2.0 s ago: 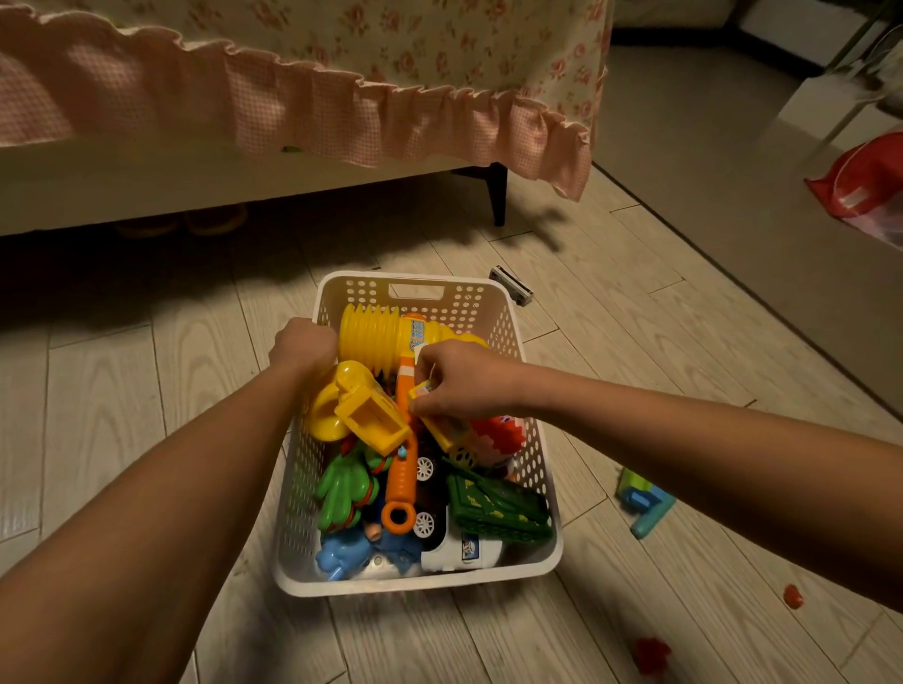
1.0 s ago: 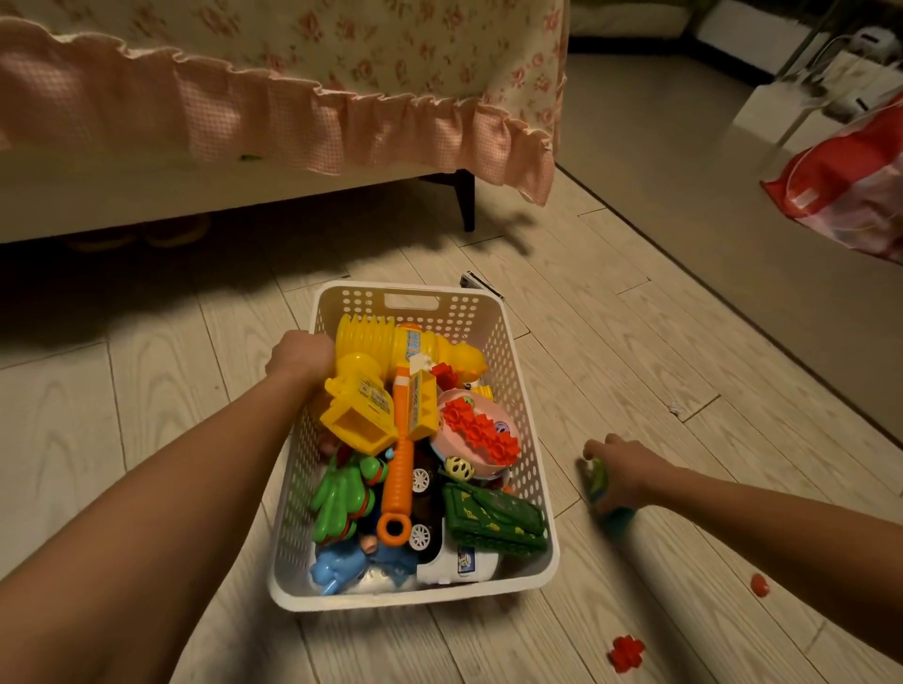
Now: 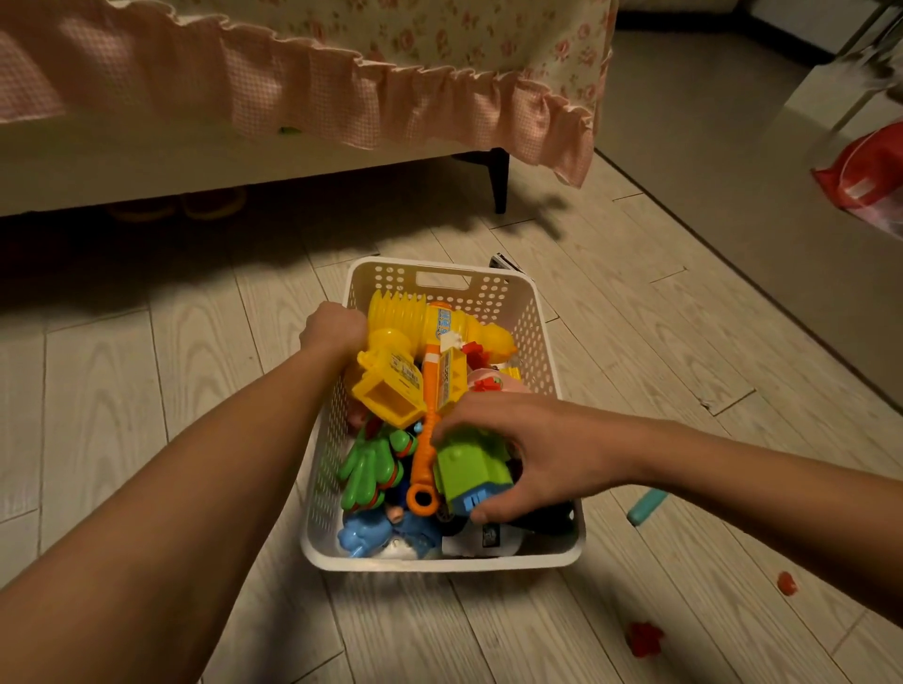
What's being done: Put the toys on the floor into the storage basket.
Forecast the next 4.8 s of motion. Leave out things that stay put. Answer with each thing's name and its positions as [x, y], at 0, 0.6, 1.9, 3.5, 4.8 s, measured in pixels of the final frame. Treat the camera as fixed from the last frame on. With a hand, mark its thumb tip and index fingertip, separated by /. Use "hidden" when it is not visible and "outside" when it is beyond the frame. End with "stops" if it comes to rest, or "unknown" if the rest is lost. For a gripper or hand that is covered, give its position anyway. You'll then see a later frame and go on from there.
green and blue toy truck: [473, 472] [438, 503] [424, 521] stops
teal toy stick: [648, 505] hidden [584, 349] [518, 428] [518, 428]
red toy block: [645, 639] [645, 639] [645, 639] [625, 584] [492, 420]
small red-orange toy piece: [787, 582] [787, 582] [787, 582] [787, 582] [766, 553]
left hand: [351, 314]/[351, 327] [348, 314]/[347, 326] [348, 316]/[346, 326] [348, 329]/[342, 331] [365, 331]/[357, 334]
right hand: [466, 506]/[429, 433] [415, 528]/[405, 444] [576, 342]/[580, 312] [618, 586]/[613, 580] [766, 562]/[776, 540]

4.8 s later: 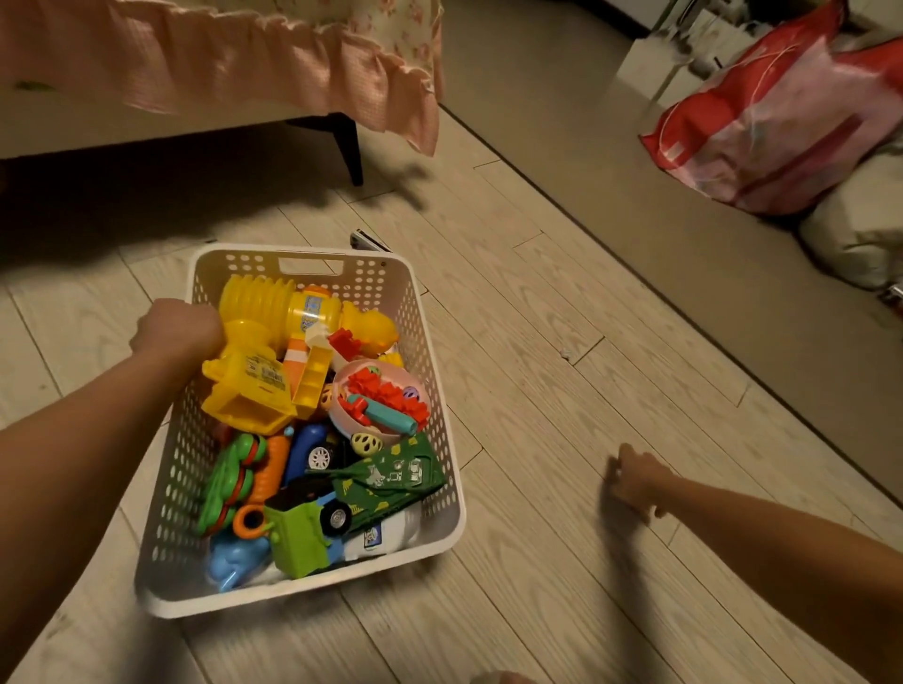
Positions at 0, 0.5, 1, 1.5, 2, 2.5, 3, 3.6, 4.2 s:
white perforated toy basket: [303, 423] [306, 429] [303, 399] [315, 399] [310, 403] [315, 408] [317, 410] [285, 398] [289, 394]
left hand: [198, 333]/[191, 338] [215, 314]/[211, 326] [231, 264]/[218, 264] [225, 273]/[208, 281] [202, 279]/[185, 285] [198, 272]/[183, 279] [199, 273]/[182, 278] [153, 262]/[135, 268] [143, 264]/[132, 270]
right hand: [617, 483]/[624, 462] [595, 429]/[591, 429] [563, 339]/[584, 329] [560, 352]/[577, 346] [549, 366]/[564, 370] [462, 255]/[462, 278] [333, 352]/[336, 354] [390, 240]/[393, 239] [383, 259]/[386, 254]

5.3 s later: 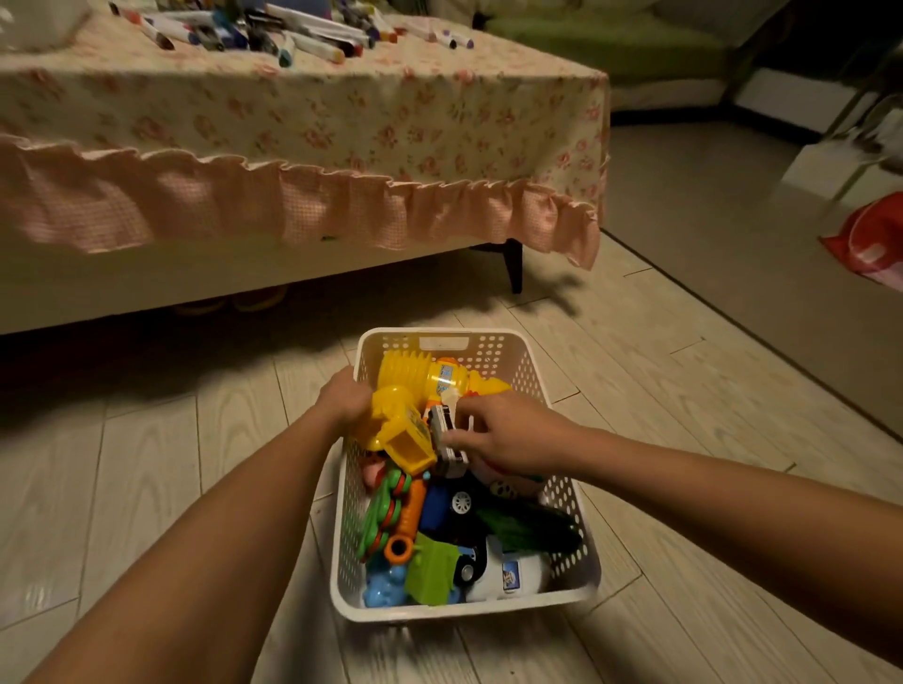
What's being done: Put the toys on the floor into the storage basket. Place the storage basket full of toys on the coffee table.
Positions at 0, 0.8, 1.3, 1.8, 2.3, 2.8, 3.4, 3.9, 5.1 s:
white perforated toy basket: [459, 475] [461, 471] [418, 442] hidden hidden hidden hidden outside outside
white and black toy bus: [446, 437] outside stops
left hand: [371, 382]/[373, 384] [371, 422]/[353, 418] [318, 375]/[292, 374] unknown
right hand: [438, 433]/[464, 434] [521, 423]/[522, 420] [537, 386]/[523, 376] unknown

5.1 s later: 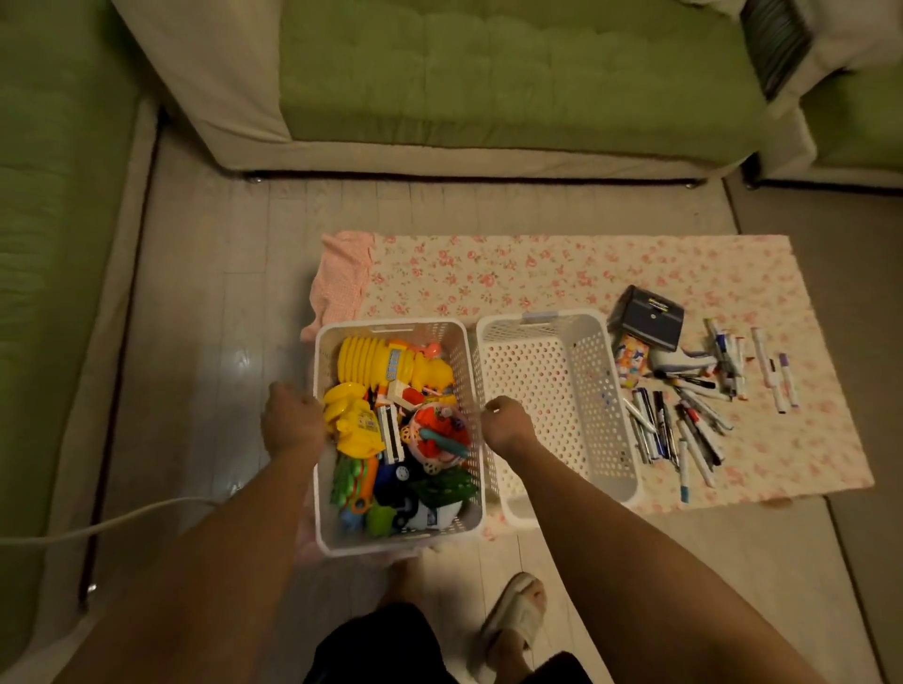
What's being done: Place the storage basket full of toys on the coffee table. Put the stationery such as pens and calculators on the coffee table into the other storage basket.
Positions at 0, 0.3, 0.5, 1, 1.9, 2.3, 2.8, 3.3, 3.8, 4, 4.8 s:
white marker with dark tip: [596, 333] [596, 333] [596, 333] [596, 333] [596, 333] [596, 333] [596, 333] [605, 314] [615, 292] [618, 350] [633, 392]
left hand: [305, 397]/[296, 393] [418, 386]/[420, 370] [509, 425]/[507, 414] [574, 445]/[556, 425] [532, 410]/[493, 385] [508, 396]/[489, 405] [499, 382]/[481, 387] [489, 386]/[474, 388] [493, 384]/[477, 389] [497, 385]/[481, 387] [507, 396]/[512, 394]
right hand: [476, 412]/[482, 417] [549, 449]/[535, 457] [629, 475]/[615, 485] [742, 449]/[732, 455] [621, 423]/[627, 406] [631, 414]/[626, 401] [635, 353]/[635, 362] [600, 344]/[589, 334] [618, 301]/[620, 303] [623, 355]/[624, 351] [633, 405]/[640, 405]

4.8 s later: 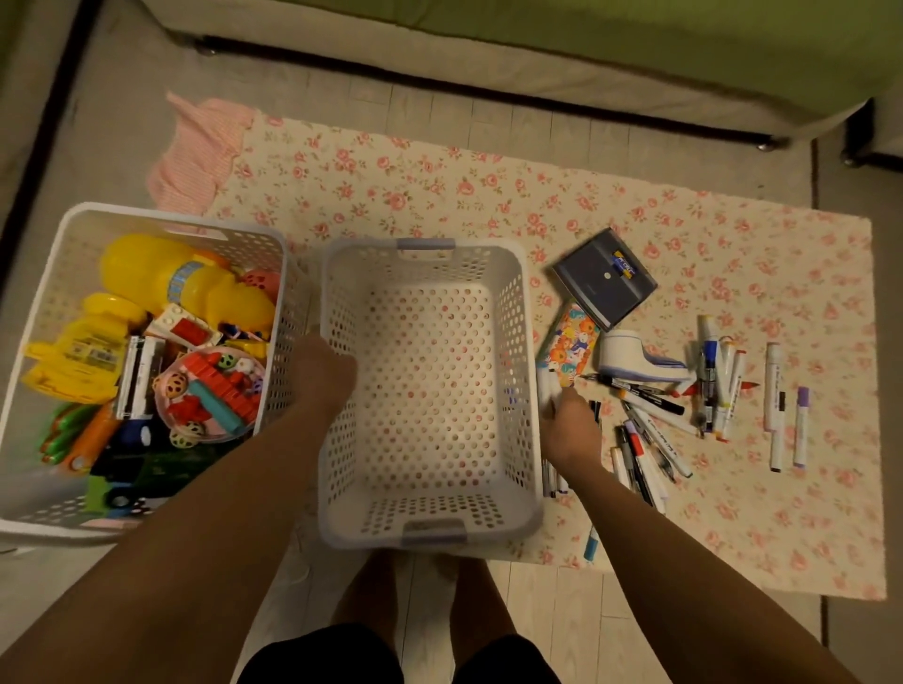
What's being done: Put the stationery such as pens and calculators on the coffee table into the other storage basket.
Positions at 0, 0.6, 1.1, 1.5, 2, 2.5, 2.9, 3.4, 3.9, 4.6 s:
white marker with dark tip: [555, 392] [500, 357] [387, 425] [382, 417] [422, 433] stops
white marker with light blue cap: [545, 395] [481, 347] [372, 441] [360, 435] stops
white marker with brown cap: hidden hidden hidden hidden hidden hidden [526, 402] hidden hidden [419, 463]
white marker with dark blue cap: hidden hidden hidden hidden hidden hidden hidden hidden [584, 323] [403, 385]
left hand: [339, 359]/[345, 358] [340, 362]/[343, 359] [328, 353]/[321, 344] [329, 355]/[320, 344] [333, 346]/[312, 342] [336, 351]/[322, 347] [331, 350]/[315, 343] [331, 350]/[312, 342] stops
right hand: [542, 410]/[553, 412] [460, 353]/[460, 359] [363, 430]/[365, 433] [370, 416]/[373, 412] [558, 332]/[561, 333] [521, 447]/[515, 445] [530, 418]/[533, 416] [525, 422]/[525, 416] [573, 335]/[575, 336] [390, 391]/[384, 406]

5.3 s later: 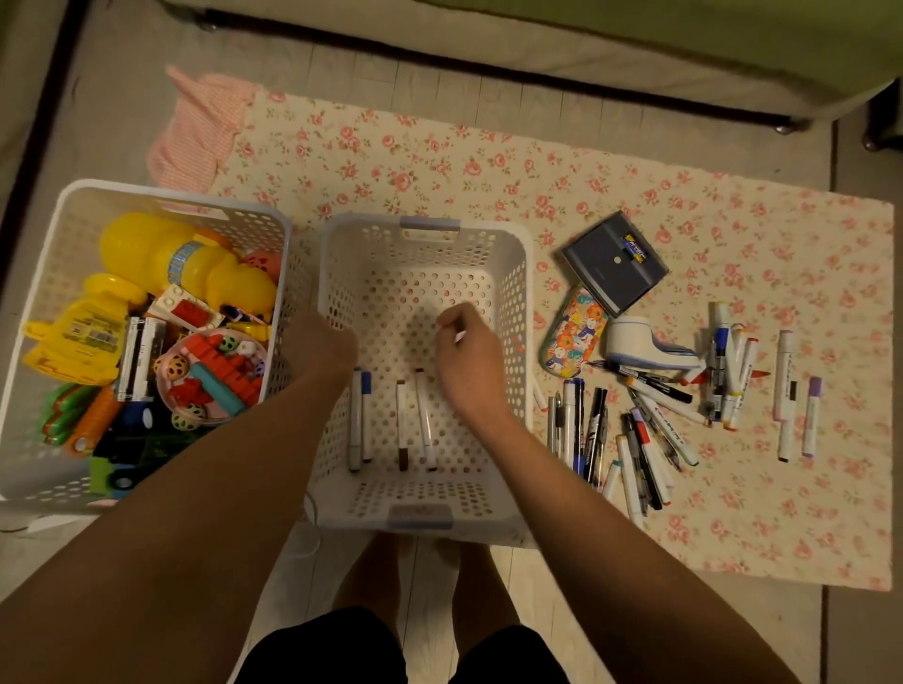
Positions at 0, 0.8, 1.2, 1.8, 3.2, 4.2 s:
white basket with gray handles: [423, 372] [443, 376] stops
white marker with orange cap: [539, 395] hidden hidden [565, 411] [433, 384] [408, 429]
left hand: [337, 334]/[316, 328] [354, 336]/[351, 336] [354, 334]/[346, 333] [357, 336]/[347, 331] [360, 334]/[349, 332] [358, 332]/[343, 325]
right hand: [450, 322]/[438, 323] [541, 382]/[537, 383] [551, 391]/[549, 388] [549, 432]/[554, 438] [424, 395]/[419, 396] [605, 288]/[603, 291]

